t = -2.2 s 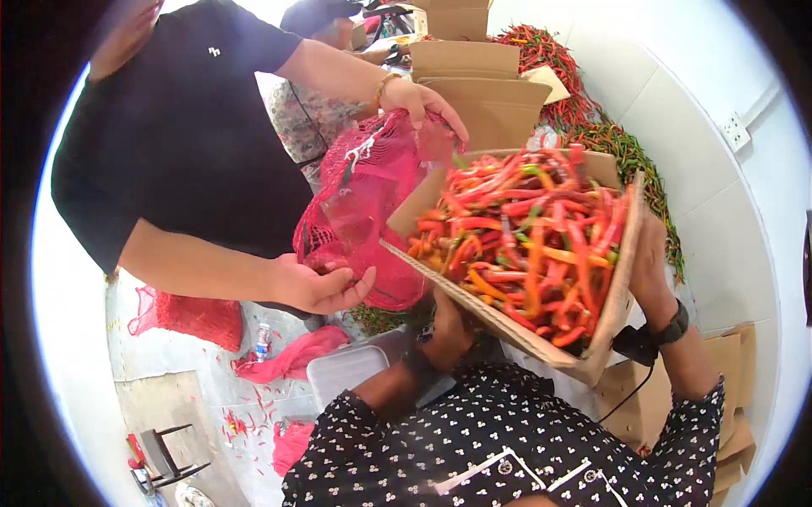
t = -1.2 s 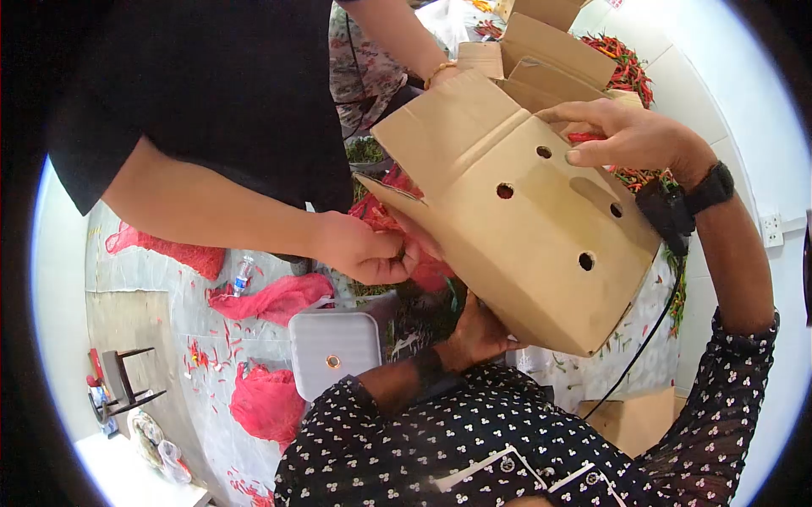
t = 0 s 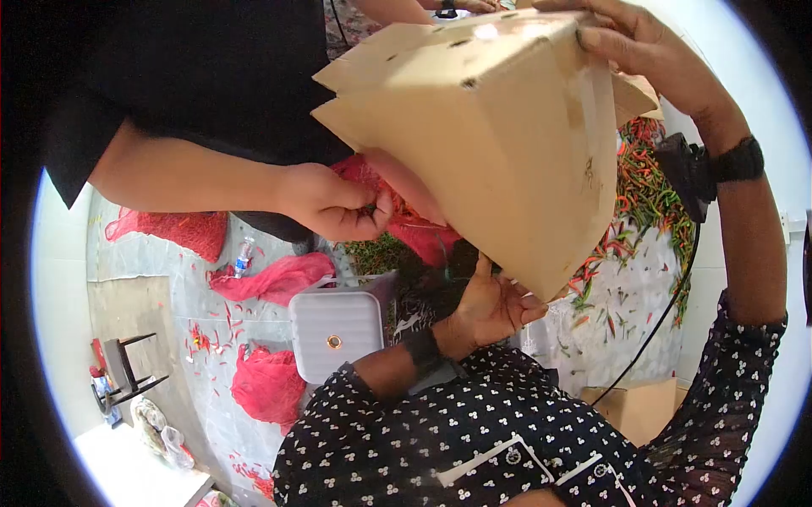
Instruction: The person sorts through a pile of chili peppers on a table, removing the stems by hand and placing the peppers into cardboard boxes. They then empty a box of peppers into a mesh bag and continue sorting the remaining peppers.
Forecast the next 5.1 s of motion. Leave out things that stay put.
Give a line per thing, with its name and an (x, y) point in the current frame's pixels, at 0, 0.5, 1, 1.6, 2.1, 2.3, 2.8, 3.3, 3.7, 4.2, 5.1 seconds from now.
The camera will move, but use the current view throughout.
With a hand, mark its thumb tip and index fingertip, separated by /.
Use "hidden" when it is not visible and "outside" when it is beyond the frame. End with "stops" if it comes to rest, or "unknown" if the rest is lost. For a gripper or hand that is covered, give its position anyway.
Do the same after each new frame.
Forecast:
cardboard box with vent holes: (488, 139) (508, 132) (610, 217) (601, 330) (657, 319) (722, 326) (717, 329) (719, 324) (719, 324) (713, 324) (706, 271)
cardboard box with red chilies: (631, 409) (631, 409) (631, 409) (631, 409) (631, 409) (631, 409) (631, 409) (631, 409) (631, 409) (680, 416) (693, 357)
left hand: (485, 239)/(544, 254) (490, 235)/(548, 250) (523, 231)/(560, 247) (523, 255)/(527, 235) (495, 254)/(494, 244) (538, 268)/(538, 258) (575, 300)/(575, 295) (590, 301)/(591, 297) (665, 277)/(664, 269) (717, 303)/(707, 284) (681, 241)/(674, 247)
right hand: (574, 37)/(546, 19) (602, 20)/(574, 8) (729, 292)/(723, 280) (660, 397)/(659, 392) (695, 405)/(691, 396) (734, 390)/(737, 385) (685, 369)/(683, 361) (686, 363)/(679, 361) (652, 490)/(644, 494) (695, 457)/(697, 452) (714, 326)/(713, 335)

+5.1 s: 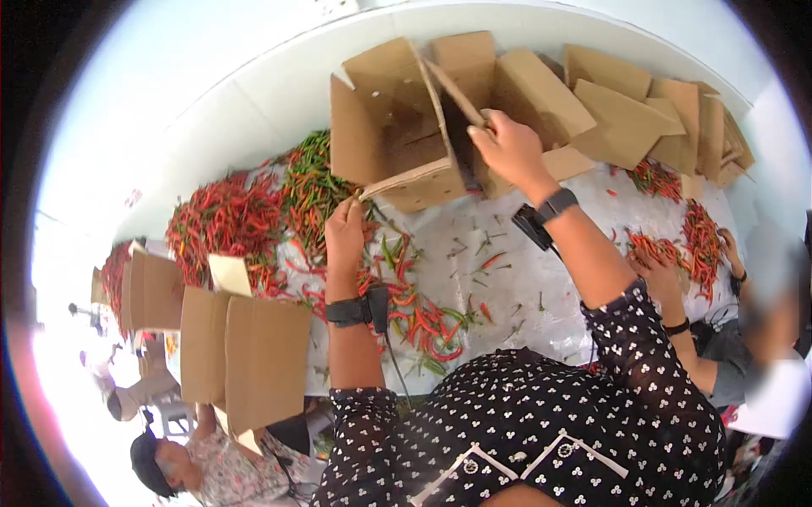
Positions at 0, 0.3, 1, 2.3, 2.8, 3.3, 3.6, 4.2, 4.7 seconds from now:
cardboard box with vent holes: (396, 129) (405, 152) stops
cardboard box with red chilies: (510, 117) (515, 144) stops
handful of red chilies: hidden hidden hidden (434, 314) (437, 307) (468, 297) (471, 296) (441, 282) (451, 289)
left hand: (356, 204)/(367, 207) (385, 290)/(384, 287) (431, 332)/(412, 314) (430, 329)/(438, 327) (425, 324)/(426, 329) (389, 298)/(387, 292) (403, 292)/(399, 283) (424, 294)/(429, 295) (446, 308)/(448, 311)
right hand: (474, 139)/(486, 130) (515, 212)/(516, 191) (507, 269)/(501, 270) (436, 318)/(438, 313) (434, 312)/(437, 307) (458, 281)/(454, 286) (454, 286)/(456, 290) (431, 289)/(432, 288) (442, 280)/(445, 285)

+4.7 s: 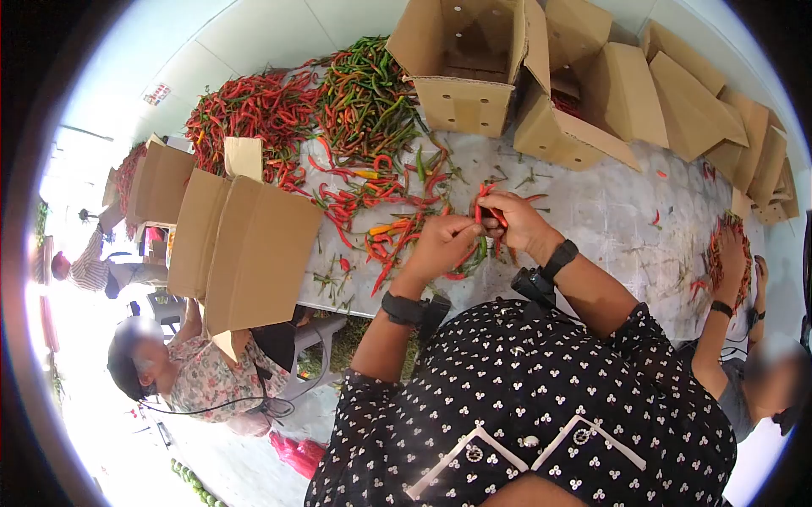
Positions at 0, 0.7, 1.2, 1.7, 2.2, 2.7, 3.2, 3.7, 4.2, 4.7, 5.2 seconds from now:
handful of red chilies: (488, 210) (516, 221) (494, 217) (522, 208) (536, 215) (525, 222) (500, 199) (490, 195) (500, 221) (472, 210) (472, 207)
left hand: (478, 230)/(479, 234) (444, 182)/(443, 177) (458, 199)/(460, 199) (473, 215)/(470, 221) (477, 182)/(476, 168) (381, 189)/(373, 186) (459, 216)/(453, 208) (432, 218)/(429, 211) (393, 230)/(391, 222) (441, 231)/(445, 233) (421, 242)/(421, 252)
right hand: (480, 199)/(482, 205) (504, 202)/(503, 210) (480, 206)/(480, 209) (511, 212)/(507, 209) (526, 205)/(525, 204) (511, 212)/(511, 214) (485, 198)/(490, 200) (477, 195)/(480, 201) (493, 192)/(492, 206) (460, 208)/(458, 210) (458, 214)/(456, 215)

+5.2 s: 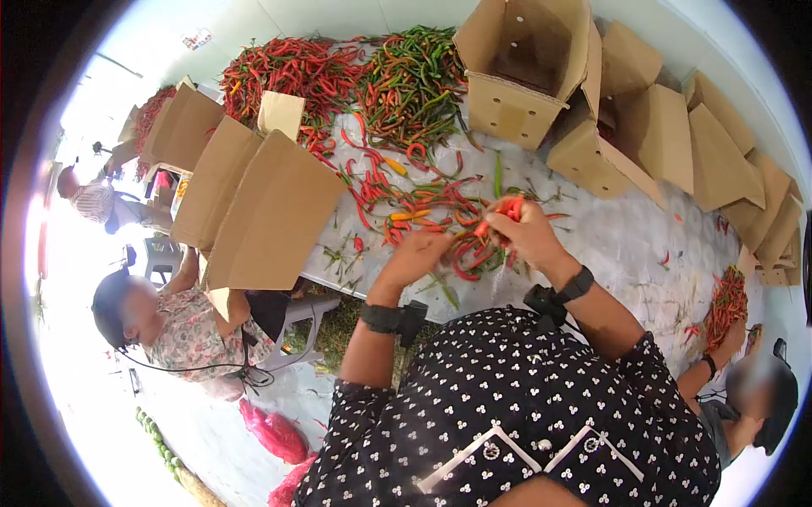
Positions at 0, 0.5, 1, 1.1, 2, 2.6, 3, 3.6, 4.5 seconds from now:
handful of red chilies: (505, 213) (665, 110) hidden hidden hidden hidden hidden hidden hidden
orange chili pepper: (409, 215) (411, 214) (495, 214) (505, 219) hidden hidden hidden hidden hidden
single red chili pepper: hidden hidden hidden hidden hidden hidden (458, 247) (492, 269) hidden
left hand: (445, 237)/(442, 246) (395, 223)/(389, 217) (479, 240)/(478, 226) (491, 246)/(492, 230) (356, 272)/(349, 268) (424, 249)/(425, 244) (456, 247)/(460, 248) (454, 235)/(449, 227) (470, 269)/(469, 255)
right hand: (490, 216)/(488, 217) (646, 98)/(643, 100) (502, 211)/(499, 210) (506, 215)/(504, 217) (645, 135)/(645, 126) (483, 251)/(478, 245) (464, 238)/(459, 234) (481, 257)/(483, 264) (630, 385)/(632, 387)

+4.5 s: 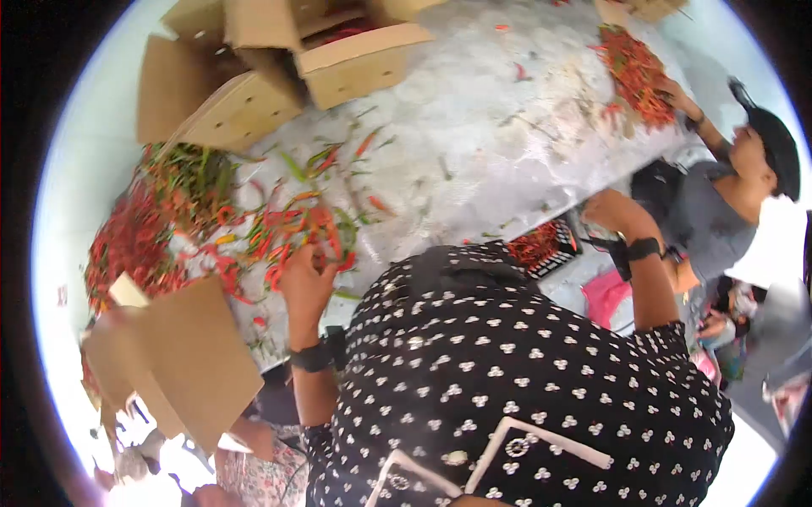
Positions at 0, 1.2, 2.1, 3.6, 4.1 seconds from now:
handful of red chilies: hidden (310, 232) (346, 215) (332, 227) (322, 231)
left hand: (332, 265)/(321, 255) (303, 247)/(301, 243) (307, 274)/(303, 273) (285, 267)/(274, 255) (278, 264)/(274, 254)
right hand: (587, 213)/(591, 212) (310, 234)/(313, 240) (324, 220)/(327, 224) (316, 231)/(318, 230) (308, 239)/(307, 240)

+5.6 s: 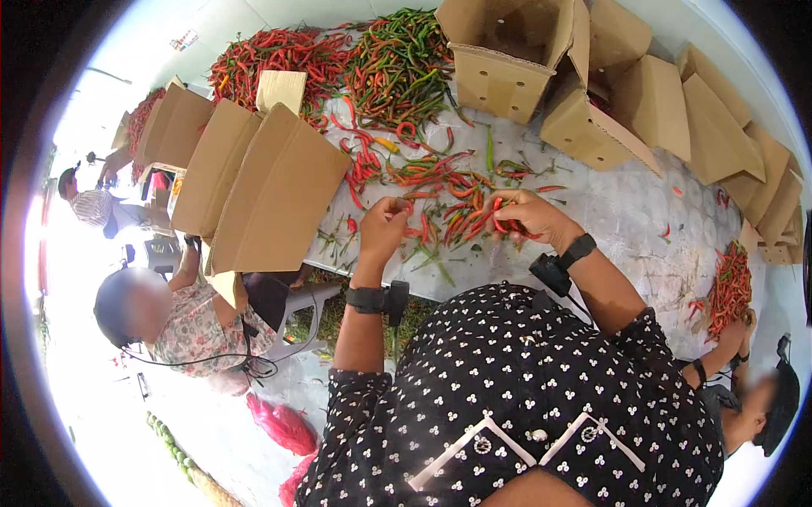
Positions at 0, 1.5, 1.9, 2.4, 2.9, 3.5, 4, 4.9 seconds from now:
handful of red chilies: (506, 218) (476, 223) (501, 221) (504, 216) (487, 218) (511, 211) (489, 201) (494, 181)
left hand: (409, 212)/(407, 207) (455, 226)/(448, 223) (395, 218)/(390, 210) (420, 208)/(428, 205) (468, 213)/(468, 211) (410, 192)/(408, 180) (461, 200)/(464, 205) (380, 194)/(372, 184)
right hand: (495, 212)/(485, 212) (468, 238)/(470, 236) (487, 210)/(483, 217) (488, 204)/(490, 209) (479, 200)/(477, 204) (497, 198)/(496, 200) (475, 188)/(473, 192) (488, 160)/(485, 169)

